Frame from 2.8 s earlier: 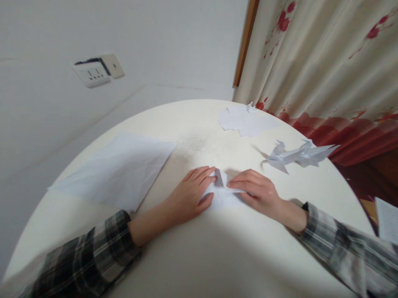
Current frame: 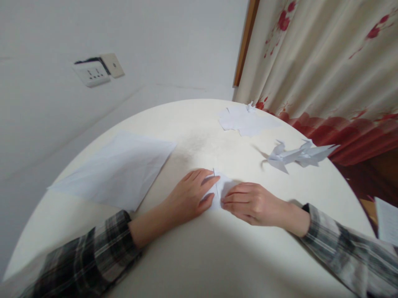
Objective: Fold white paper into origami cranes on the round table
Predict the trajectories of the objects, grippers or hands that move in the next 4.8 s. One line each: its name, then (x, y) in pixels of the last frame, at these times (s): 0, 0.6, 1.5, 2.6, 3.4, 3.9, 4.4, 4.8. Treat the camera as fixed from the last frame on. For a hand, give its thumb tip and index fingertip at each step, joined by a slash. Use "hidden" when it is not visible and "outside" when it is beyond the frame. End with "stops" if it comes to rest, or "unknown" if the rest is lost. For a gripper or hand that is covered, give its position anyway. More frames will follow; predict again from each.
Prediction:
partly folded white origami paper: (219, 192) (219, 193) (219, 195) (225, 204) stops
left hand: (211, 194)/(221, 180) (211, 194)/(221, 181) (214, 197)/(221, 184) (218, 211)/(224, 192) stops
right hand: (230, 213)/(221, 211) (231, 213)/(223, 213) (232, 212)/(222, 214) (235, 191)/(227, 191) (234, 190)/(221, 178) (231, 200)/(222, 178) (233, 205)/(222, 175) (246, 223)/(225, 179)

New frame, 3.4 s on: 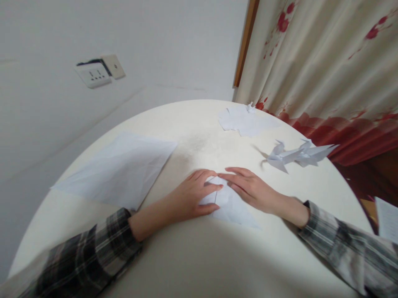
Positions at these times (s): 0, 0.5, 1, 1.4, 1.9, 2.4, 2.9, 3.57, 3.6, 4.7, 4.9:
left hand: (217, 208)/(222, 189) (217, 208)/(223, 189) (217, 208)/(224, 190) (217, 208)/(224, 190) (217, 208)/(223, 190) (217, 209)/(223, 190) (217, 208)/(222, 190) (218, 214)/(224, 189) (218, 215)/(224, 189) (218, 216)/(224, 189) (217, 210)/(223, 190)
right hand: (232, 188)/(219, 176) (229, 198)/(220, 176) (232, 203)/(221, 173) (244, 220)/(224, 177) (254, 234)/(225, 181) unknown

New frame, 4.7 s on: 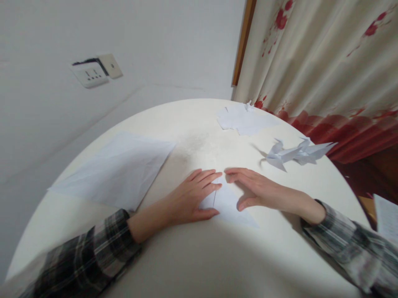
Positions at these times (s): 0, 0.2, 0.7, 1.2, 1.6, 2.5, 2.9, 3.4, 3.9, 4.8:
partly folded white origami paper: (225, 199) (224, 198) (222, 202) (222, 203) (222, 203) (222, 199) (222, 198) (223, 199) (222, 194) (210, 185)
left hand: (218, 216)/(223, 189) (216, 210)/(223, 190) (226, 223)/(232, 196) (228, 226)/(233, 196) (229, 226)/(234, 196) (216, 194)/(224, 182) (216, 194)/(219, 173) (222, 211)/(219, 173) (220, 202)/(218, 173) (202, 195)/(210, 175)
right hand: (237, 213)/(228, 185) (239, 215)/(226, 183) (236, 213)/(220, 172) (240, 220)/(221, 173) (247, 230)/(221, 176) unknown

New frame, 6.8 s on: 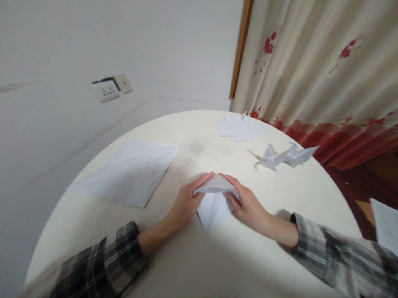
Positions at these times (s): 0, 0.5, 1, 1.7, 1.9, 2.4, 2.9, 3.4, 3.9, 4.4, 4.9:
partly folded white origami paper: (215, 200) (216, 199) (218, 197) (224, 198) (223, 204) (215, 217) (215, 213) (213, 215) (213, 215) (213, 215) (218, 209)
left hand: (203, 191)/(213, 175) (204, 192)/(214, 177) (204, 189)/(213, 176) (208, 195)/(219, 181) (202, 179)/(217, 175) (214, 187)/(215, 187) (212, 184)/(211, 185) (211, 184)/(208, 187) (210, 184)/(206, 187) (210, 183)/(206, 187) (213, 185)/(209, 192)
right hand: (229, 196)/(220, 176) (237, 198)/(222, 175) (236, 193)/(222, 179) (237, 189)/(228, 189) (236, 193)/(226, 197) (235, 208)/(218, 213) (235, 207)/(219, 209) (234, 205)/(219, 210) (234, 206)/(218, 210) (234, 206)/(217, 210) (233, 201)/(219, 198)

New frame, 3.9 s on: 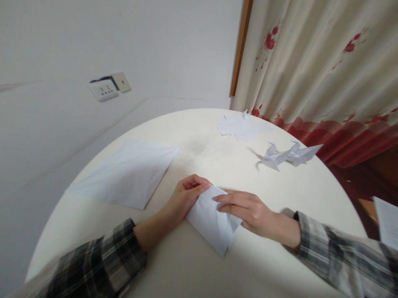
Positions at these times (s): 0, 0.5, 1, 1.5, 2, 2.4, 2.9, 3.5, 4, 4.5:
partly folded white origami paper: (213, 219) (213, 218) (219, 212) (214, 206) (212, 204) (214, 195) (219, 197) (221, 202) stops
left hand: (211, 186)/(206, 189) (210, 185)/(206, 189) (214, 187)/(210, 194) (210, 183)/(207, 189) (207, 179)/(205, 186) (203, 182)/(202, 172) (212, 197)/(219, 186) (213, 200)/(220, 194) (216, 201)/(219, 198) (217, 202)/(217, 204)
right hand: (235, 209)/(219, 213) (236, 209)/(218, 213) (235, 204)/(220, 201) (236, 202)/(226, 193) (238, 193)/(232, 189) (233, 186)/(231, 187) (233, 188)/(229, 188) (233, 190)/(223, 186) stops

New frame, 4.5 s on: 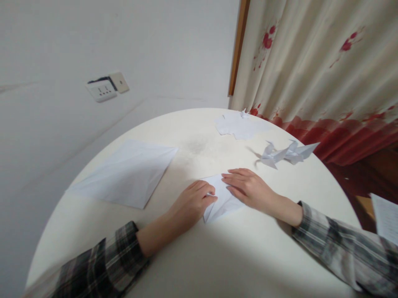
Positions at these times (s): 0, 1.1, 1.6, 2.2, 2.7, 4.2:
partly folded white origami paper: (221, 197) (222, 192) (220, 188) (221, 188) (222, 188) (226, 194)
left hand: (215, 199)/(216, 202) (213, 200)/(218, 206) (212, 199)/(218, 201) (212, 203)/(213, 212) (209, 206)/(211, 217) (213, 206)/(221, 205)
right hand: (230, 189)/(221, 182) (228, 189)/(223, 177) (226, 189)/(222, 175) (228, 188)/(223, 174) (229, 188)/(223, 174) (237, 197)/(225, 198)

